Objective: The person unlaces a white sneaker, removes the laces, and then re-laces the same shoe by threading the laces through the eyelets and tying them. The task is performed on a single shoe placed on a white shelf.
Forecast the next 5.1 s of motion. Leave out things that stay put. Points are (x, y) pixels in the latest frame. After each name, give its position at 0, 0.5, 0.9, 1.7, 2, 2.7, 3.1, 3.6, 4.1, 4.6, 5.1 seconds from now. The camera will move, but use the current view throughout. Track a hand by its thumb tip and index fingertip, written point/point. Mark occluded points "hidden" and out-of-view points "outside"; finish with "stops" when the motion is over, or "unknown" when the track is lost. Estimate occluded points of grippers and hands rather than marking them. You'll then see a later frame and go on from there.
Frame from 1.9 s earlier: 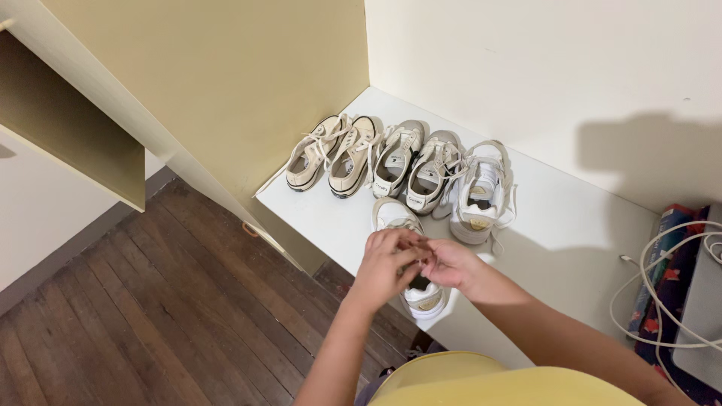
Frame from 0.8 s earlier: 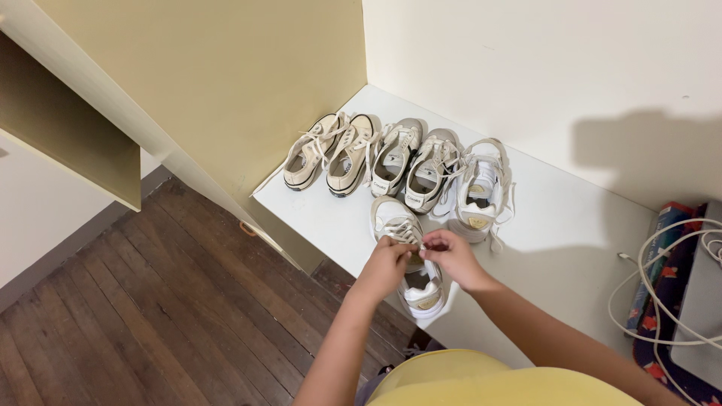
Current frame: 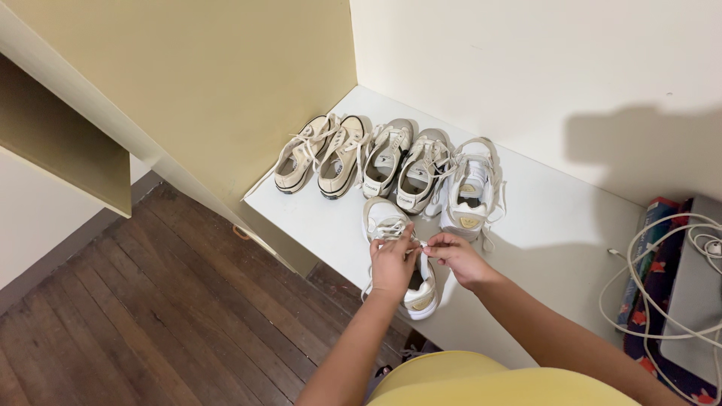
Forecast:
left hand: (419, 249)/(413, 223) (419, 254)/(413, 251) (420, 254)/(408, 253) (418, 253)/(409, 252) (422, 257)/(412, 255) (418, 251)/(411, 251) (423, 255)/(415, 250) (418, 255)/(416, 237) (418, 258)/(416, 242) (419, 272)/(403, 241) (417, 267)/(374, 243)
right hand: (429, 250)/(431, 245) (429, 250)/(430, 246) (431, 249)/(432, 245) (429, 250)/(432, 246) (430, 250)/(432, 246) (428, 252)/(428, 248) (429, 246)/(421, 243) (430, 240)/(425, 241) (440, 220)/(435, 220) (462, 201)/(460, 197) (434, 236)/(429, 224)

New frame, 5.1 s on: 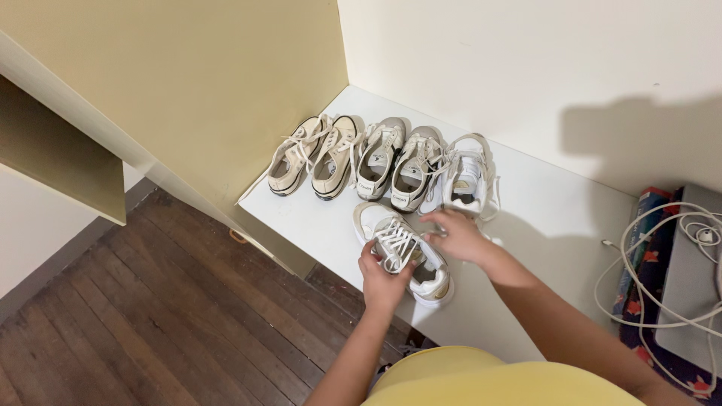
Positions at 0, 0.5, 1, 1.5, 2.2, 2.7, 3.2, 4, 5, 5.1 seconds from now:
left hand: (413, 266)/(370, 243) (387, 263)/(364, 251) (371, 255)/(368, 264) (411, 250)/(405, 253) (381, 211)/(385, 204) (399, 255)/(405, 254) (388, 230)/(403, 237) (315, 257)/(326, 257) (381, 261)/(382, 251) (381, 261)/(381, 251)
right hand: (429, 234)/(424, 223) (449, 204)/(447, 207) (453, 212)/(455, 219) (418, 205)/(412, 215) (387, 250)/(385, 258) (406, 249)/(403, 249) (405, 240)/(403, 232) (464, 207)/(453, 209) (416, 246)/(403, 229) (413, 250)/(400, 237)

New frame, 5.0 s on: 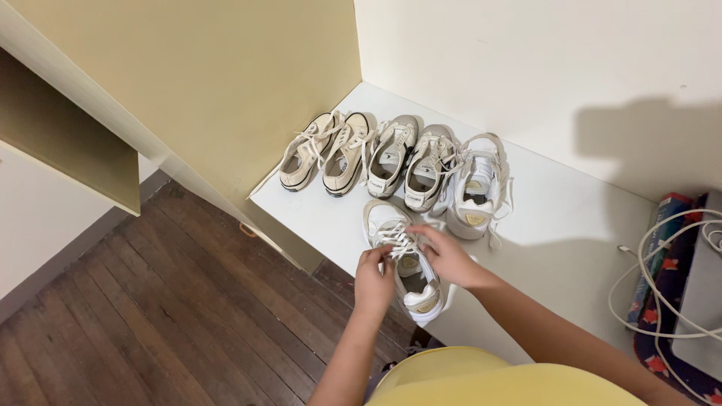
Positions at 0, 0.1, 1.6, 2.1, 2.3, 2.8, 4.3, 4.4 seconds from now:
left hand: (388, 260)/(389, 249) (388, 259)/(389, 249) (403, 246)/(404, 238) (405, 250)/(398, 247) (404, 250)/(400, 247) (390, 241)/(395, 238) (366, 274)/(362, 272) (364, 274)/(360, 272)
right hand: (424, 245)/(411, 228) (421, 249)/(408, 235) (413, 240)/(409, 233) (413, 238)/(404, 236) (413, 247)/(406, 247) (410, 251)/(405, 247) (445, 246)/(451, 242) (449, 248)/(455, 243)

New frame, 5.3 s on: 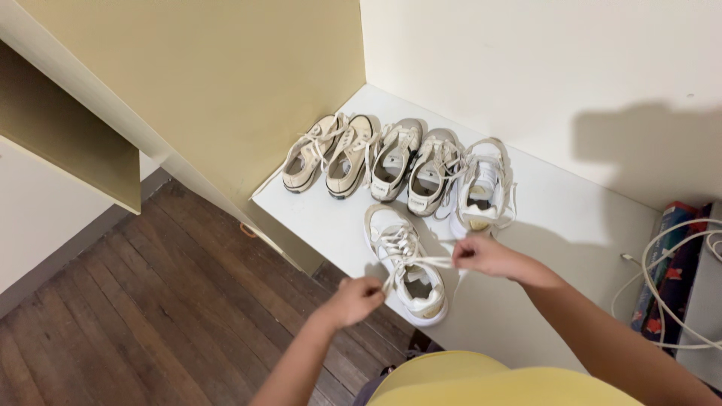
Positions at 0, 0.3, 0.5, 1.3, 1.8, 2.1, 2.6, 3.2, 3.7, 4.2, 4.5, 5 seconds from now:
white sneaker with beige trim: (406, 264) (407, 262) (408, 263) (573, 212) (570, 228) stops
white sneaker with beige trim: (481, 188) (481, 188) (481, 188) (483, 183) (476, 181) (477, 186) (463, 187) (454, 254) (406, 263) (399, 264) (402, 263) (404, 275)
white shoelace: hidden hidden hidden hidden hidden hidden hidden (362, 240) (362, 240) (362, 240) (358, 226) (362, 218)
white shoelace: (509, 211) (509, 211) (509, 211) (509, 211) (509, 211) (509, 211) (490, 199) (494, 216) (446, 223) (436, 230) (448, 229) (448, 229)
left hand: (383, 295)/(380, 301) (407, 289)/(389, 289) (407, 285)/(392, 281) (514, 232)/(514, 211) (504, 227)/(507, 210) (478, 228)/(472, 208) (464, 234)/(464, 214) (463, 319)/(459, 297) (430, 326)/(425, 309) (381, 262)/(380, 257) (363, 243)/(352, 230) (354, 220)/(352, 219)
right hand: (453, 263)/(454, 263) (438, 274)/(445, 264) (425, 279)/(434, 262) (581, 246)/(592, 242) (586, 238)/(602, 244) (540, 231)/(546, 227) (473, 228)/(476, 213) (492, 223)/(493, 218) (455, 225)/(452, 221) (438, 243)/(443, 225) (397, 247)/(398, 218) (399, 237)/(400, 219)

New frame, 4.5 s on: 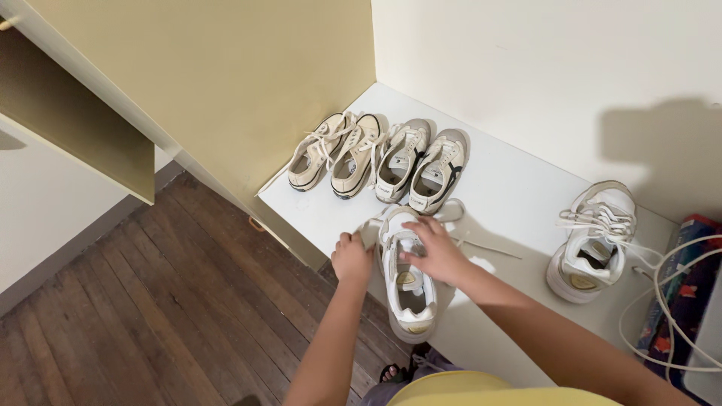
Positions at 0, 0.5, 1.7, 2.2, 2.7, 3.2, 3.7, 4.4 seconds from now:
white sneaker with beige trim: (408, 273) (410, 286) (411, 286) (411, 286) (411, 286) (408, 284) (407, 286) (410, 298)
white shoelace: (363, 232) (368, 225) (452, 201) (478, 177) (466, 183) (475, 185) stops
white shoelace: (457, 238) (457, 238) (457, 238) (457, 238) (457, 238) (457, 238) (453, 256) (466, 304)
left hand: (369, 249)/(358, 235) (360, 226)/(358, 225) (435, 192)/(446, 189) (430, 196)/(427, 194) (413, 211)/(410, 211) (403, 252)/(398, 238) (399, 266)/(392, 246) (441, 256)/(448, 249)
right hand: (403, 256)/(405, 226) (406, 247)/(407, 228) (448, 207)/(439, 206) (481, 155)/(477, 160) (459, 162)/(457, 167) (458, 210)/(454, 208) (484, 259)/(489, 257) (451, 250)/(440, 250)

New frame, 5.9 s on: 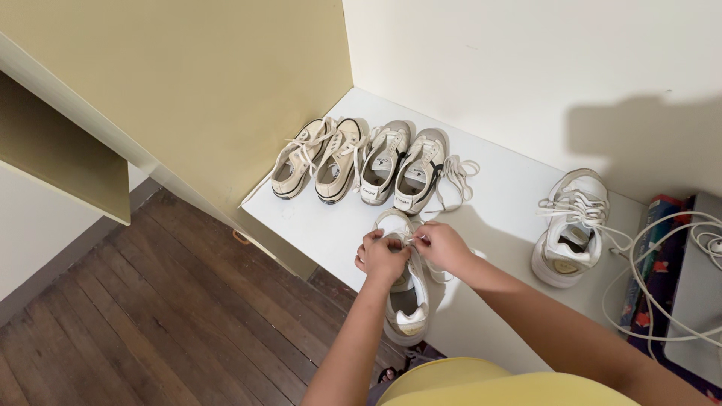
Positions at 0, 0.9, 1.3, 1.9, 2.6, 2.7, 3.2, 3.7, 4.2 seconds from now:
white shoelace: (426, 251) (434, 261) (433, 258) (418, 242) (443, 244) stops
right hand: (415, 241)/(417, 238) (410, 240)/(411, 238) (411, 233)/(409, 235) (409, 237)/(410, 238) (414, 250)/(408, 236) (417, 252)/(406, 237) (412, 253)/(420, 240) (410, 260)/(410, 240) (405, 261)/(409, 241)

